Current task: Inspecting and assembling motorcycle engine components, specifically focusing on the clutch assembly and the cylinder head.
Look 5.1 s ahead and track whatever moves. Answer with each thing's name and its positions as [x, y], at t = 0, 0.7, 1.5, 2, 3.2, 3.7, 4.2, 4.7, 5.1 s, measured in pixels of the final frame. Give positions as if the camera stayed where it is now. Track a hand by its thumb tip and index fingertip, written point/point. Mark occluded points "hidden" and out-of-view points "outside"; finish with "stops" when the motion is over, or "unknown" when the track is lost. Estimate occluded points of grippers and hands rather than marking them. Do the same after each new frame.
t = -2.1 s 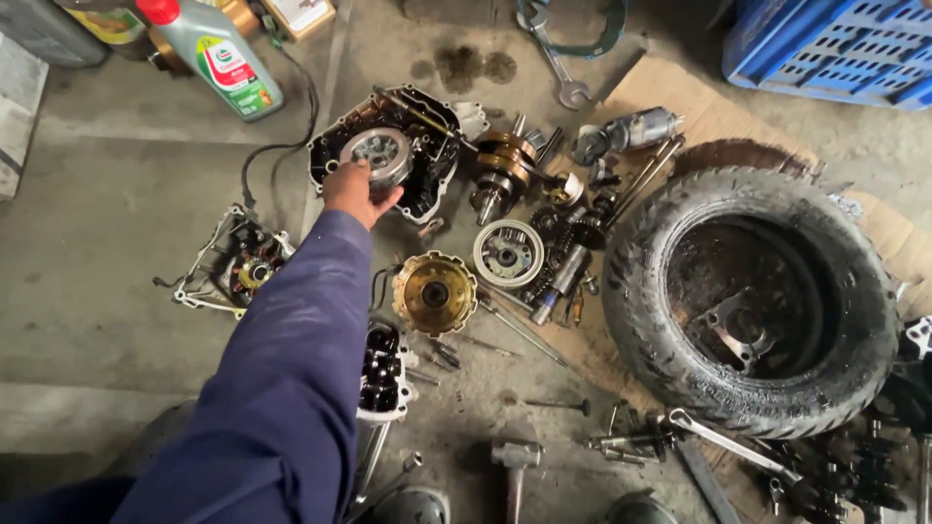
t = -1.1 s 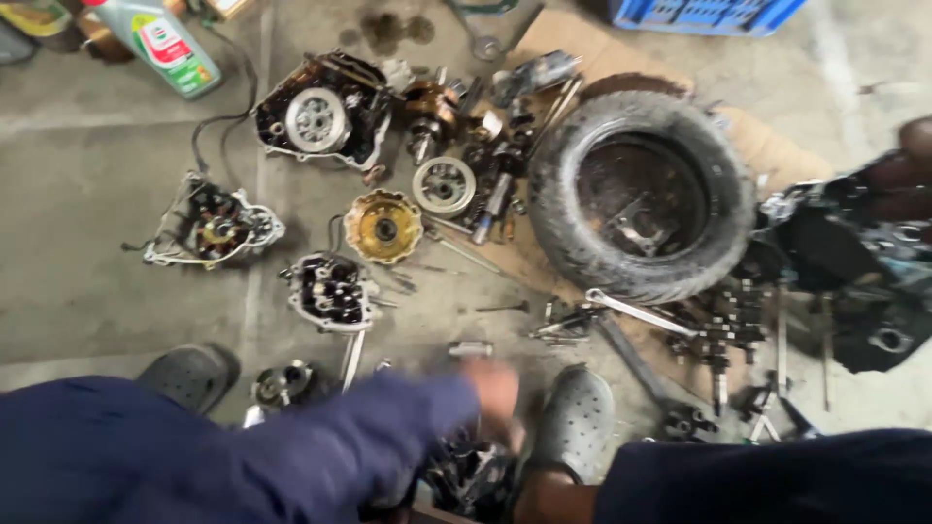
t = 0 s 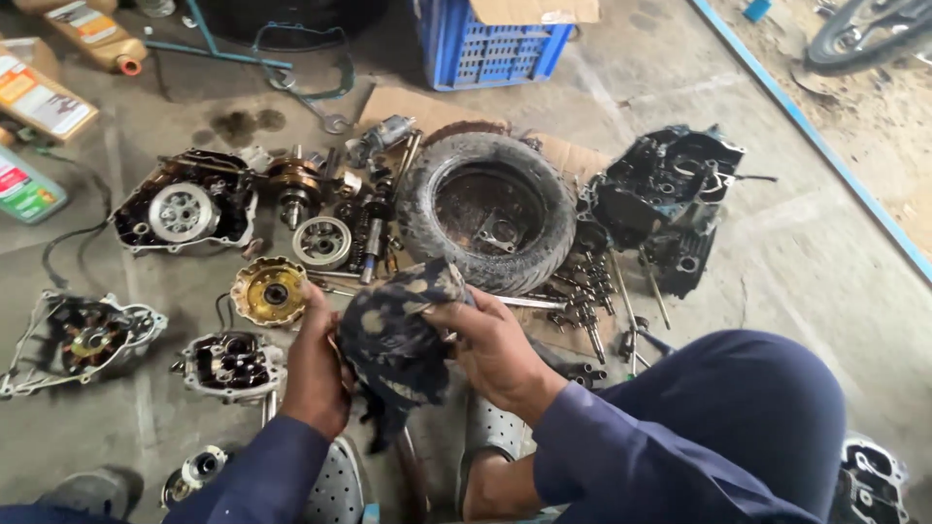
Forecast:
dark patterned rag: [398, 338] [381, 362] [336, 375] [407, 287] [363, 352] [372, 351] [397, 323] [345, 336] [365, 411]
left hand: [303, 289]/[360, 303] [328, 324]/[410, 332] [298, 342]/[372, 325] [263, 314]/[340, 307] [344, 331]/[397, 328] [354, 330]/[401, 328] [317, 309]/[361, 322] [337, 311]/[355, 326] [319, 339]/[335, 367]
right hand: [430, 317]/[412, 300] [411, 379]/[413, 343] [370, 420]/[355, 366] [414, 286]/[413, 285] [355, 398]/[377, 335] [366, 389]/[384, 333] [400, 302]/[410, 309] [362, 326]/[370, 288] [391, 421]/[397, 399]

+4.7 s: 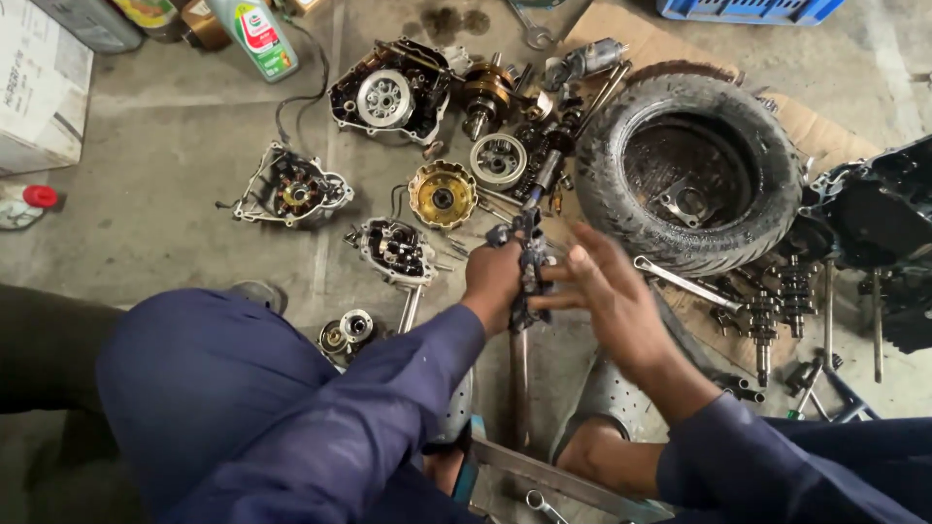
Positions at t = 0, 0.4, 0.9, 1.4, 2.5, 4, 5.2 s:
dark patterned rag: [527, 266] [522, 343] [508, 397] stops
aluminium cylinder head with oily black interior: [396, 250] [396, 250] [392, 250] [411, 125] [588, 232] [599, 237] [589, 241]
left hand: [521, 238]/[532, 258] [493, 259]/[491, 289] [396, 263]/[401, 266] [391, 176]/[417, 188] [526, 255]/[547, 244] [524, 273]/[550, 241] [522, 272]/[546, 247]
right hand: [569, 265]/[575, 227] [537, 362]/[547, 343] [536, 404]/[522, 348] [652, 229]/[655, 200] [595, 311]/[626, 224] [545, 373]/[568, 318] [567, 360]/[628, 256]

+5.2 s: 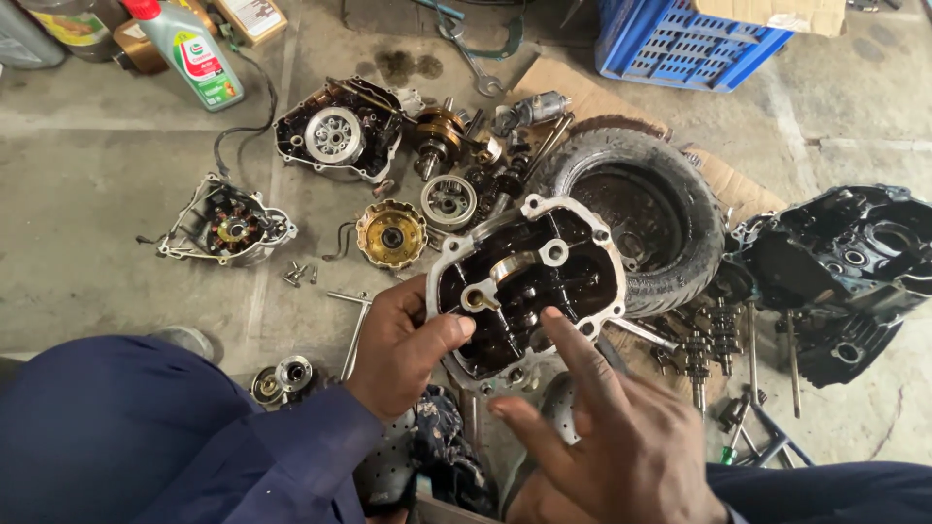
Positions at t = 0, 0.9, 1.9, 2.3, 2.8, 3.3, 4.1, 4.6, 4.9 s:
aluminium cylinder head with oily black interior: [526, 293] [529, 295] [530, 296] [533, 299] [542, 313] [546, 322] [540, 332] stops
left hand: [460, 324]/[484, 298] [459, 329]/[486, 302] [461, 329]/[488, 301] [463, 329]/[490, 305] [476, 340]/[500, 317] [483, 345]/[502, 325] [477, 349]/[500, 334] stops
right hand: [504, 416]/[559, 312] [533, 394]/[601, 288] [513, 408]/[591, 297] [526, 389]/[561, 314] [552, 363]/[556, 332] [548, 360]/[553, 338] [545, 369]/[546, 347] [556, 376]/[544, 353] [563, 381]/[542, 354]

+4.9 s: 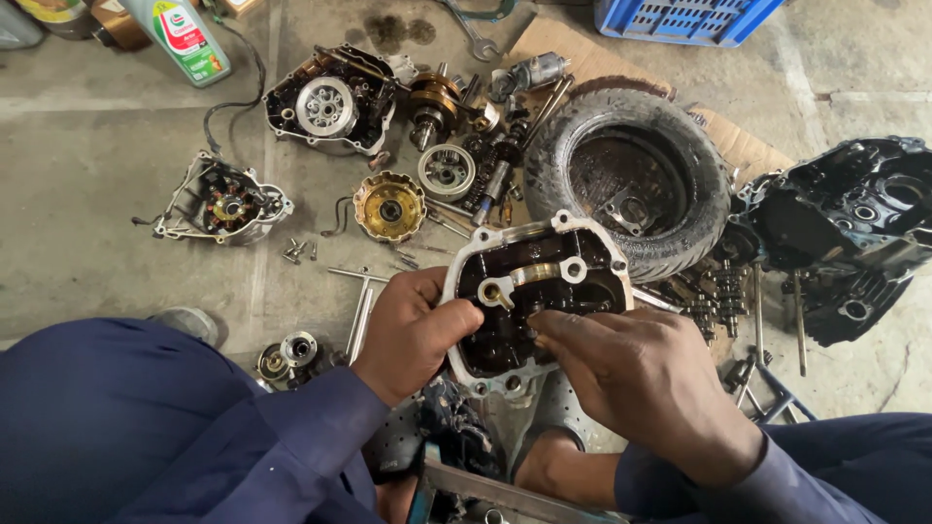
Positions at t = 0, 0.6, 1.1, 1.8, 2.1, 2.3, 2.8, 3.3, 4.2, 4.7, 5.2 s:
aluminium cylinder head with oily black interior: [536, 303] [537, 312] [527, 304] [533, 315] [536, 319] [537, 316] [534, 320] [525, 307] [510, 279] [510, 270] [504, 266]
left hand: [469, 315]/[494, 308] [469, 315]/[495, 308] [461, 310]/[486, 302] [465, 316]/[492, 309] [469, 317]/[495, 310] [470, 318]/[498, 312] [467, 318]/[494, 314] [462, 308]/[484, 307] [446, 294]/[471, 288] stops
right hand: [557, 347]/[535, 321] [553, 358]/[534, 334] [621, 318]/[617, 299] [563, 345]/[554, 310] [553, 350]/[544, 322] [554, 347]/[546, 321] [552, 352]/[543, 325] [617, 313]/[608, 299] [496, 424]/[555, 244] [476, 434]/[542, 282] [471, 441]/[476, 302]

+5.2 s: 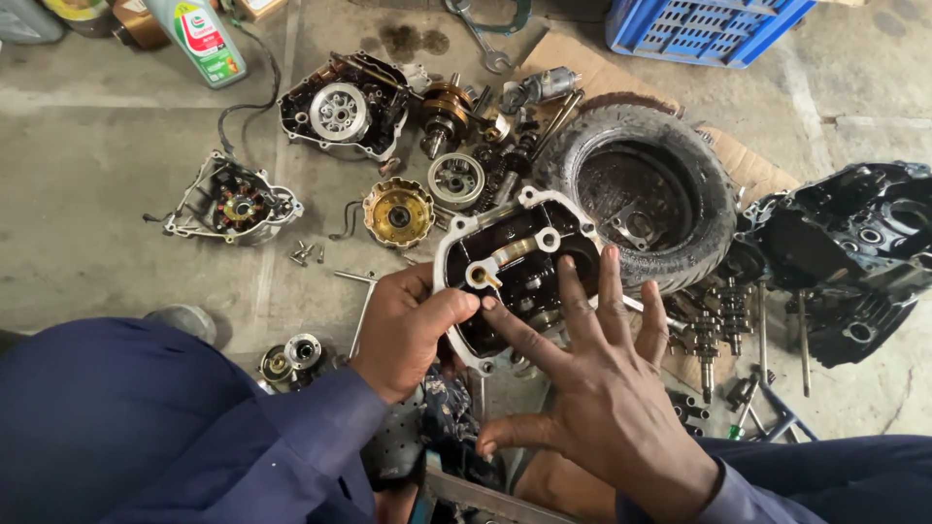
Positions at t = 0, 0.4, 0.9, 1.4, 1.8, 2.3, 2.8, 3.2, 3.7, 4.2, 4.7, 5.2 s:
right hand: [481, 452]/[490, 313] [485, 439]/[596, 292] [473, 449]/[529, 308] [468, 463]/[505, 316] [470, 452]/[513, 303] [466, 435]/[578, 280] [475, 441]/[523, 285] [479, 464]/[492, 316] [482, 428]/[527, 285] [464, 471]/[491, 318] [469, 468]/[492, 320] [491, 403]/[543, 288]

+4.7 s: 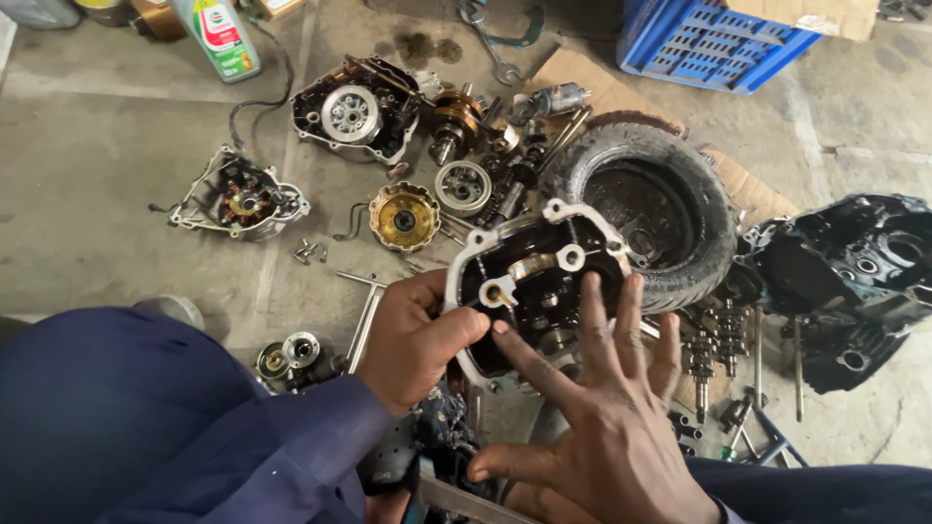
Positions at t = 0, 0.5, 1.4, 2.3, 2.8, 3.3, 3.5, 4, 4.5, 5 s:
right hand: [475, 481]/[503, 333] [499, 417]/[555, 303] [493, 442]/[566, 310] [482, 478]/[498, 345] [492, 438]/[552, 311] [478, 476]/[504, 349] [479, 472]/[519, 336] [487, 447]/[547, 325] [495, 428]/[563, 307] [479, 467]/[512, 339]

